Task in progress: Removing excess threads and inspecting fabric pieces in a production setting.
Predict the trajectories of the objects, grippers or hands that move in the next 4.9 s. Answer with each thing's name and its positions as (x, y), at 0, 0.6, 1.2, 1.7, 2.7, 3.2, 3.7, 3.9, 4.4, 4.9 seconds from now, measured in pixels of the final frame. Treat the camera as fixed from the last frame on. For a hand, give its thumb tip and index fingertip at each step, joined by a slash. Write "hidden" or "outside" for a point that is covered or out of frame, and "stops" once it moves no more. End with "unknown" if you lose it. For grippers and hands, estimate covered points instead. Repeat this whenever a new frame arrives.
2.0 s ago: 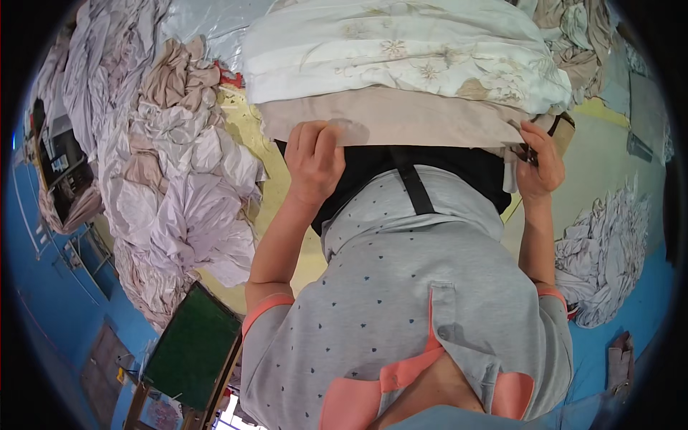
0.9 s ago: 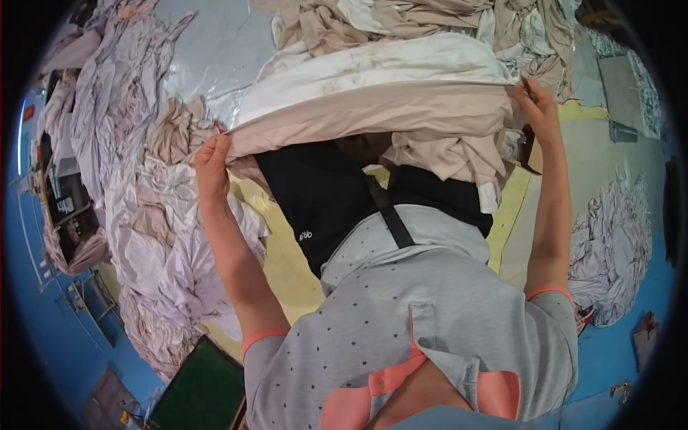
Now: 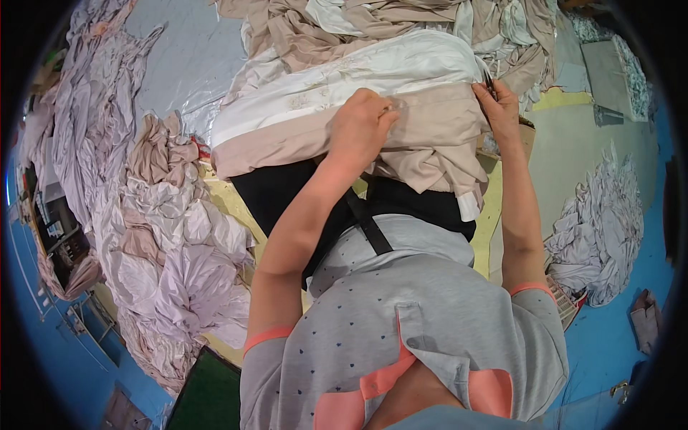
white embroidered fabric with beige border: (360, 86) (365, 88) (358, 102) (356, 100) (360, 101) (358, 103) stops
black thread snips: (490, 86) (505, 95) (398, 115) (408, 118) (418, 121) (408, 135) (399, 135) stops
left hand: (395, 118)/(391, 110) (399, 112)/(393, 114) (365, 121)/(364, 126) (363, 116)/(364, 121) (379, 133)/(377, 127) (373, 148)/(370, 148) (379, 156)/(375, 153) (378, 155)/(375, 152) stops
right hand: (474, 87)/(476, 92) (488, 95)/(487, 97) (395, 124)/(394, 107) (407, 125)/(403, 111) (414, 129)/(410, 113) (410, 144)/(407, 125) stops

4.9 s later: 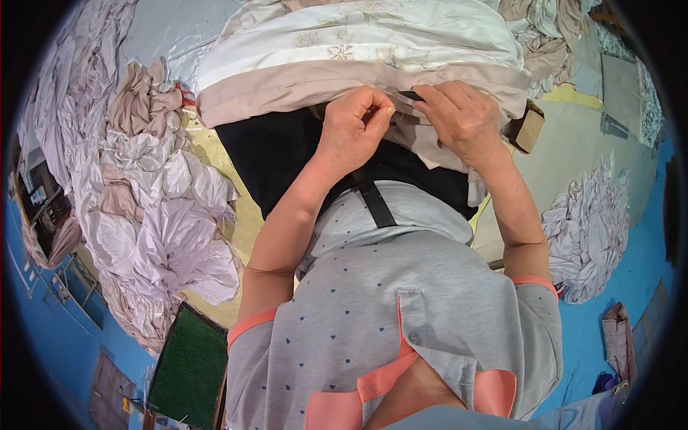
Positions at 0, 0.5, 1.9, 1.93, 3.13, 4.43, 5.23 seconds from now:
white embroidered fabric with beige border: (369, 56) (373, 58) (369, 44) (372, 42) (377, 37) (378, 46) (378, 48)
black thread snips: (413, 96) (424, 114) (577, 141) (581, 142) (427, 88) (423, 88) (442, 92)
left hand: (388, 110)/(385, 111) (393, 120)/(391, 120) (379, 90)/(378, 68) (386, 88)/(384, 66) (395, 63)/(394, 71) (400, 74)/(398, 85) (405, 90)/(410, 86)
right hand: (422, 107)/(422, 88) (403, 139)/(394, 108) (568, 134)/(566, 135) (571, 134)/(568, 132) (411, 86)/(410, 73) (414, 90)/(421, 87) (421, 92)/(424, 91)

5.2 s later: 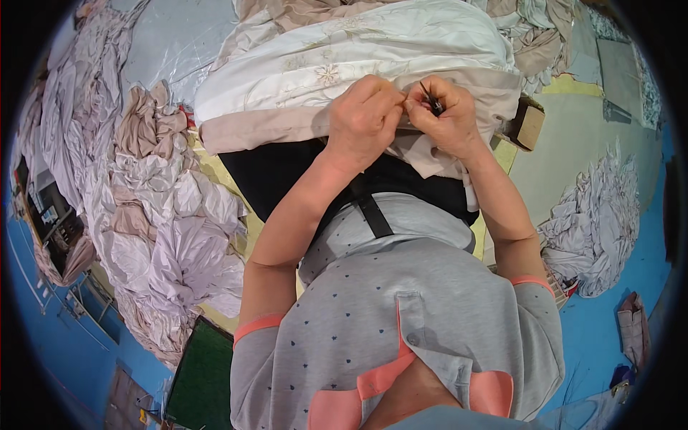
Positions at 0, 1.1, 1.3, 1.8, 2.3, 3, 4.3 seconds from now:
white embroidered fabric with beige border: (363, 67) (361, 71) (361, 72) (364, 73) (368, 72) (380, 65) (395, 69)
black thread snips: (432, 102) (402, 106) (402, 107) (467, 104) (479, 104) (477, 113) (570, 134)
left hand: (395, 105)/(399, 100) (384, 100)/(377, 104) (385, 101)/(378, 105) (387, 109)/(382, 108) (418, 109)/(415, 101) (384, 88)/(386, 94) (452, 102)/(448, 87)
right hand: (411, 105)/(415, 103) (411, 118)/(409, 99) (413, 118)/(410, 100) (457, 107)/(461, 88) (472, 105)/(473, 90) (469, 115)/(472, 99) (565, 131)/(571, 127)

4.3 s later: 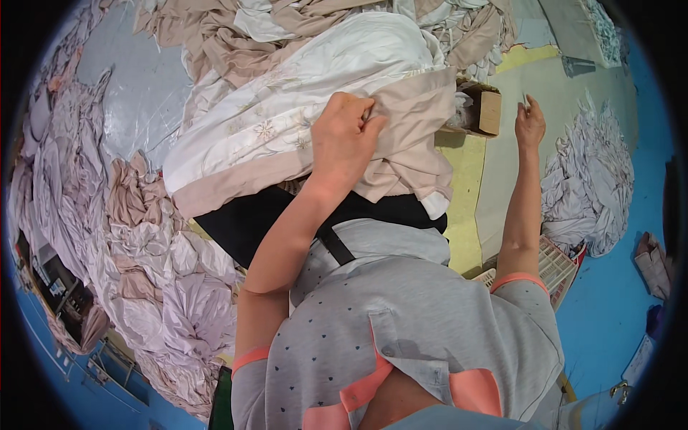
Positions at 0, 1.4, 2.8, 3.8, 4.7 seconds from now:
white embroidered fabric with beige border: (317, 107) (292, 120) (281, 114) (284, 114) (277, 120)
black thread snips: (527, 104) (416, 148) (347, 126) (350, 131) (349, 121)
left hand: (379, 120)/(371, 108) (301, 158)/(305, 164) (306, 141)/(299, 144) (306, 141)/(301, 143) (298, 142)/(293, 142)
right hand: (521, 103)/(526, 97) (398, 157)/(389, 130) (334, 136)/(329, 128) (342, 135)/(343, 131) (332, 139)/(329, 129)

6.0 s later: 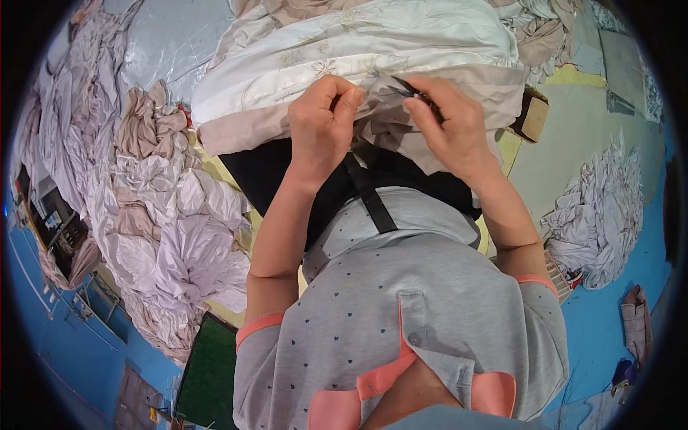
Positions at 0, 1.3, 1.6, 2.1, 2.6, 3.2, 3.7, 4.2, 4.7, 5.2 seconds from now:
white embroidered fabric with beige border: (360, 67) (373, 58) (379, 59) (377, 60) (378, 61) (377, 60) stops
black thread snips: (417, 96) hidden (442, 103) (430, 104) (438, 104) (417, 104) (415, 105) (422, 104) stops
left hand: (361, 95)/(354, 101) (398, 91)/(381, 91) (395, 92)/(387, 97) (397, 96)/(385, 95) (395, 97)/(383, 94) (393, 96)/(379, 94) (395, 96)/(379, 93) (396, 94)/(379, 93) (393, 95)/(377, 94) (398, 99)/(385, 91)
right hand: (408, 107)/(407, 83) (550, 118)/(551, 106) (427, 99)/(421, 91) (414, 104)/(415, 96) (422, 104)/(427, 99) (422, 114)/(421, 91) (424, 113)/(422, 94) (427, 113)/(425, 96) (424, 118)/(422, 99) (424, 119)/(425, 98)

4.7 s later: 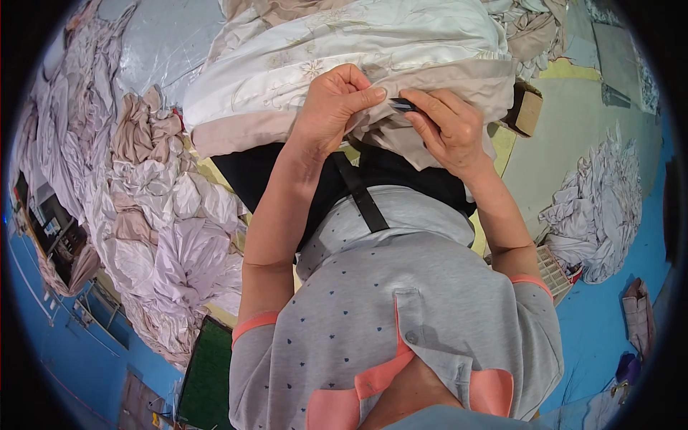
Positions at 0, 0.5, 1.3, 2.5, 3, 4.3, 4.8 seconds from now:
white embroidered fabric with beige border: (358, 59) (358, 56) (352, 64) (355, 63) (386, 67) (408, 68) (416, 68)
black thread snips: (404, 104) (408, 103) (478, 73) (360, 100) (436, 81) (508, 120) (524, 82)
left hand: (380, 91)/(364, 91) (384, 95)/(372, 87) (349, 104)/(345, 101) (276, 136)/(276, 136) (259, 139)/(258, 139) (402, 113)/(394, 93) (388, 131)/(404, 124)
right hand: (412, 113)/(409, 94) (412, 114)/(412, 92) (454, 80)/(465, 51) (372, 108)/(377, 103) (444, 93)/(447, 84) (496, 124)/(499, 116) (507, 77)/(507, 73)

